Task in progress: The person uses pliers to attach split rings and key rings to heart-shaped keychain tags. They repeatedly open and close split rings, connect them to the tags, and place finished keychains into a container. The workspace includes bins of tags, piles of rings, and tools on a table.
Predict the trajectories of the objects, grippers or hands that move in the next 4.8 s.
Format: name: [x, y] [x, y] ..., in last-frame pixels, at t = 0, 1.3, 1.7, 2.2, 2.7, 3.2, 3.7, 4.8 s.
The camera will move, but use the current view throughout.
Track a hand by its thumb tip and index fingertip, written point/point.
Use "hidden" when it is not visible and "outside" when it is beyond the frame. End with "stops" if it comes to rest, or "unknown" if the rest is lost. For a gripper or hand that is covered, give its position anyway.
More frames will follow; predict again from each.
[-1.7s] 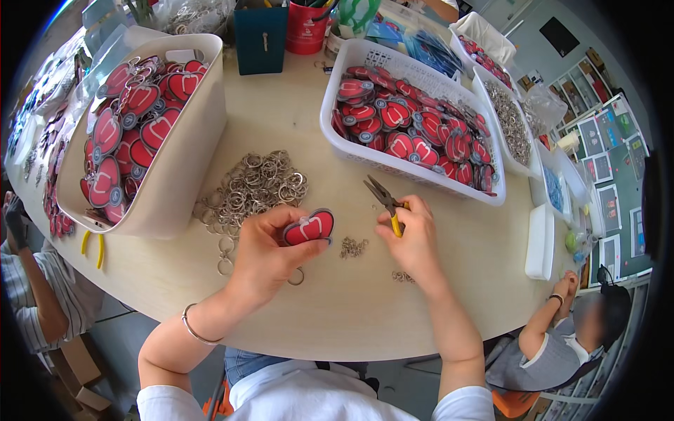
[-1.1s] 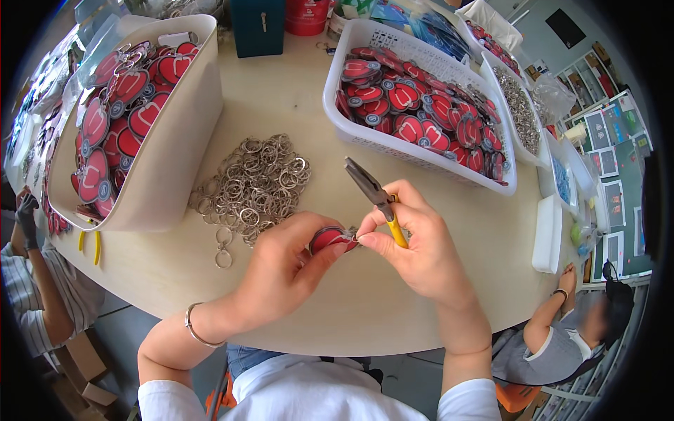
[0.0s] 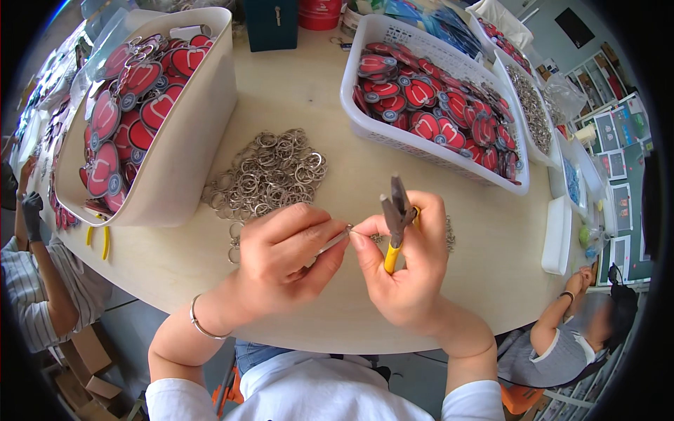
yellow-handled pliers: [398, 221] [461, 194] [459, 200] [446, 252] [406, 281] [406, 291] [390, 296] [403, 288]
red heart-shaped tag: [331, 243] [351, 250] [358, 255] [346, 262] [347, 274] [348, 278] [346, 281] [351, 278]
left hand: [336, 241]/[339, 224] [350, 246]/[355, 232] [352, 254]/[358, 237] [335, 256]/[349, 236] [328, 270]/[351, 250] [329, 270]/[352, 260] [322, 273]/[347, 259] [325, 270]/[354, 265]
right hand: [355, 237]/[366, 228] [391, 241]/[410, 232] [386, 246]/[406, 235] [388, 292]/[421, 270] [380, 301]/[420, 293] [386, 304]/[426, 303] [364, 302]/[391, 301] [378, 309]/[409, 302]

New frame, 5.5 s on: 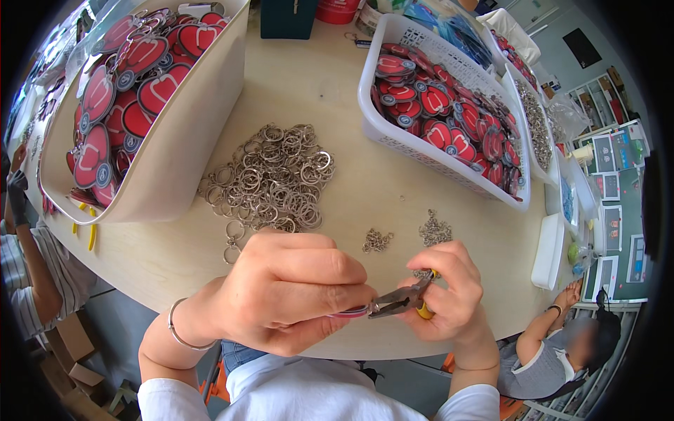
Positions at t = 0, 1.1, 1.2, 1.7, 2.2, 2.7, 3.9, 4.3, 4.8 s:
yellow-handled pliers: [408, 299] [489, 145] [495, 144] [464, 214] [415, 190] [416, 193] [414, 221] [399, 225] [392, 236]
red heart-shaped tag: [350, 312] [83, 128] [80, 46] [105, 49] stops
red heart-shaped tag: hidden hidden hidden [401, 197] [343, 240] [340, 240] [346, 248] [353, 252] [361, 264]
metal key ring with chain: hidden [152, 155] [147, 136] [137, 64] stops
left hand: [353, 310]/[367, 297] [102, 99]/[91, 76] [89, 33]/[88, 26] [372, 207]/[366, 214] [356, 226]/[355, 223] [358, 248]/[360, 229] [362, 256]/[359, 233] [358, 266]/[356, 249] [366, 277]/[362, 261]
right hand: [389, 308]/[414, 294] [471, 162]/[479, 159] [471, 158]/[478, 158] [422, 212]/[436, 208] [411, 203]/[419, 202] [393, 217]/[399, 213] [375, 252]/[384, 245] [376, 266]/[387, 255] [380, 274]/[393, 268]

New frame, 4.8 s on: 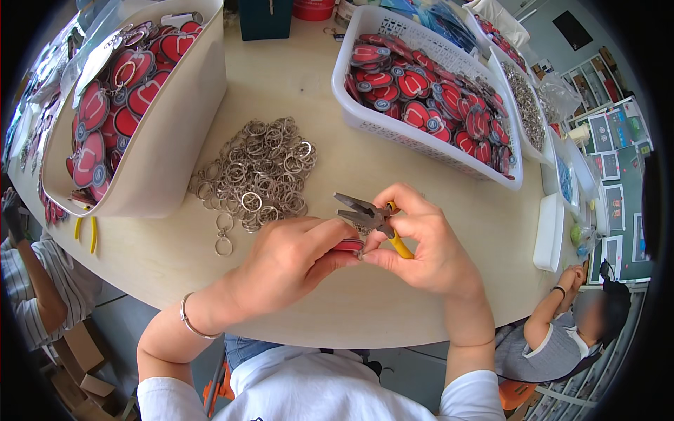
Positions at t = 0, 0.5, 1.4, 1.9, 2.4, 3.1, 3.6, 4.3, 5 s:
yellow-handled pliers: [377, 219] [377, 211] [403, 238] [389, 213] [313, 257] [431, 200] [433, 214] [438, 211] [453, 222]
red heart-shaped tag: [347, 247] [347, 250] [340, 249] [306, 225] [253, 193] [321, 262] [326, 266] [323, 270] [311, 276]
metal key ring with chain: hidden hidden hidden hidden hidden [368, 255] [363, 273] [369, 269] [382, 279]
left hand: [353, 261]/[347, 244] [352, 269]/[347, 252] [340, 248]/[343, 234] [312, 225]/[313, 215] [270, 188]/[265, 179] [300, 267]/[317, 232] [302, 259]/[324, 238] [299, 267]/[321, 239] [290, 266]/[308, 248]
right hand: [368, 258]/[380, 251] [367, 268]/[374, 253] [362, 243]/[371, 237] [328, 224]/[342, 219] [320, 272]/[329, 264] [360, 281]/[374, 261] [355, 305]/[367, 277] [365, 301]/[376, 273] [392, 305]/[397, 279]

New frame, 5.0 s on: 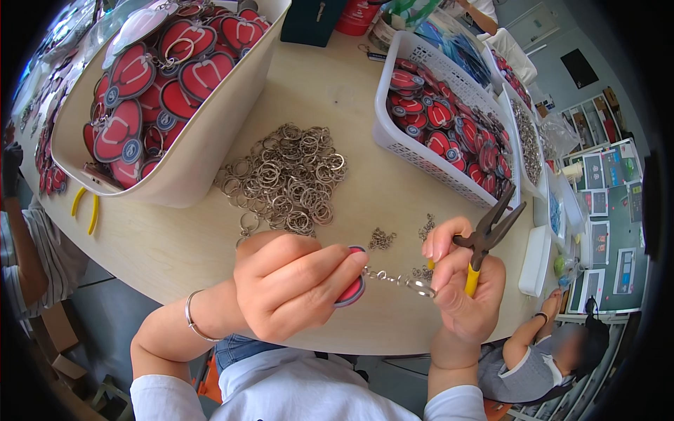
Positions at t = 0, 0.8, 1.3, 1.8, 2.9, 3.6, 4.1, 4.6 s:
yellow-handled pliers: [482, 242] [400, 292] [392, 297] [384, 300] [384, 304] [385, 298] [383, 299] [402, 295]
red heart-shaped tag: [351, 282] [346, 286] [340, 286] [339, 291] [335, 292] [335, 292] [334, 293] [328, 284]
metal key ring with chain: [417, 286] hidden hidden hidden hidden hidden hidden [357, 270]
left hand: [325, 272]/[357, 256] [333, 277]/[358, 266] [324, 275]/[352, 264] [322, 283]/[352, 268] [320, 283]/[349, 274] [323, 282]/[349, 276] [318, 286]/[348, 276] [325, 276]/[345, 276]
right hand: [434, 306]/[428, 287] [381, 307]/[417, 300] [372, 313]/[406, 306] [370, 316]/[396, 311] [370, 316]/[400, 312] [390, 305]/[404, 299] [394, 306]/[405, 298] [401, 296]/[412, 290]

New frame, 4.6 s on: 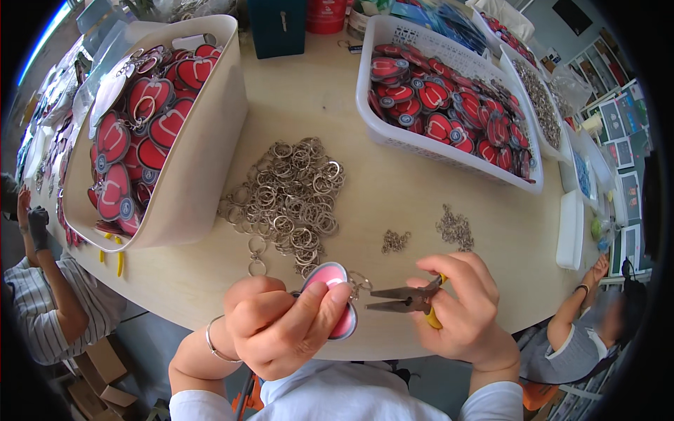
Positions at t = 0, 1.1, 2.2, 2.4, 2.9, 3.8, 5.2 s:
yellow-handled pliers: [416, 300] [420, 305] [407, 312] [411, 310] [413, 317] stops
red heart-shaped tag: [330, 300] [331, 299] [331, 313] [330, 311] [329, 313] stops
metal key ring with chain: [358, 283] [356, 278] [365, 294] [363, 294] [358, 295] stops
left hand: [329, 291]/[342, 293] [315, 294]/[346, 290] [322, 302]/[358, 296] [328, 304]/[351, 298] [331, 307]/[349, 303] [322, 312]/[348, 309] [313, 313]/[349, 309]
right hand: [416, 300]/[426, 294] [424, 321]/[444, 317] [409, 324]/[432, 324] [410, 322]/[433, 323] [425, 324]/[443, 324] [427, 320]/[436, 320] [426, 321]/[443, 321]

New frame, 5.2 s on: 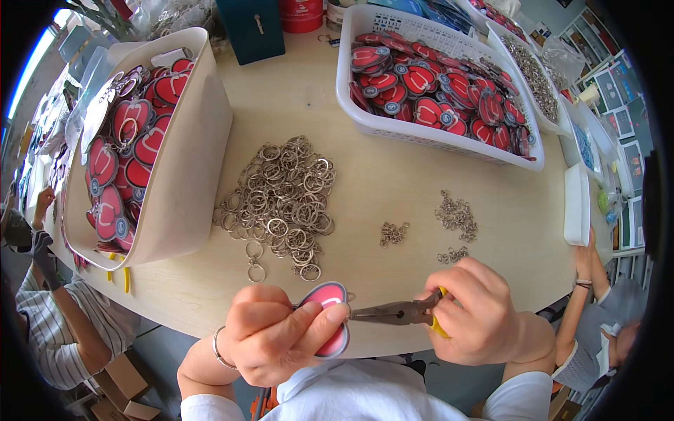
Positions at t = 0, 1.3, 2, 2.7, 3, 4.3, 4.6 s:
yellow-handled pliers: [411, 313] [486, 68] [409, 185] [415, 221] [427, 223] [418, 212] [434, 236]
red heart-shaped tag: [325, 319] [94, 116] [94, 116] hidden hidden hidden hidden
red heart-shaped tag: hidden [468, 88] [343, 229] [367, 254] [370, 256] [377, 277] [366, 278]
left hand: [312, 315]/[343, 309] [275, 205]/[269, 143] [360, 228]/[349, 233] [388, 260]/[383, 265] [392, 265]/[387, 265] [378, 275]/[377, 266] [362, 277]/[367, 257]
right hand: [429, 315]/[445, 314] [452, 92]/[458, 93] [410, 217]/[413, 208] [386, 258]/[397, 249] [390, 259]/[400, 248] [391, 267]/[395, 257] [380, 261]/[385, 248]

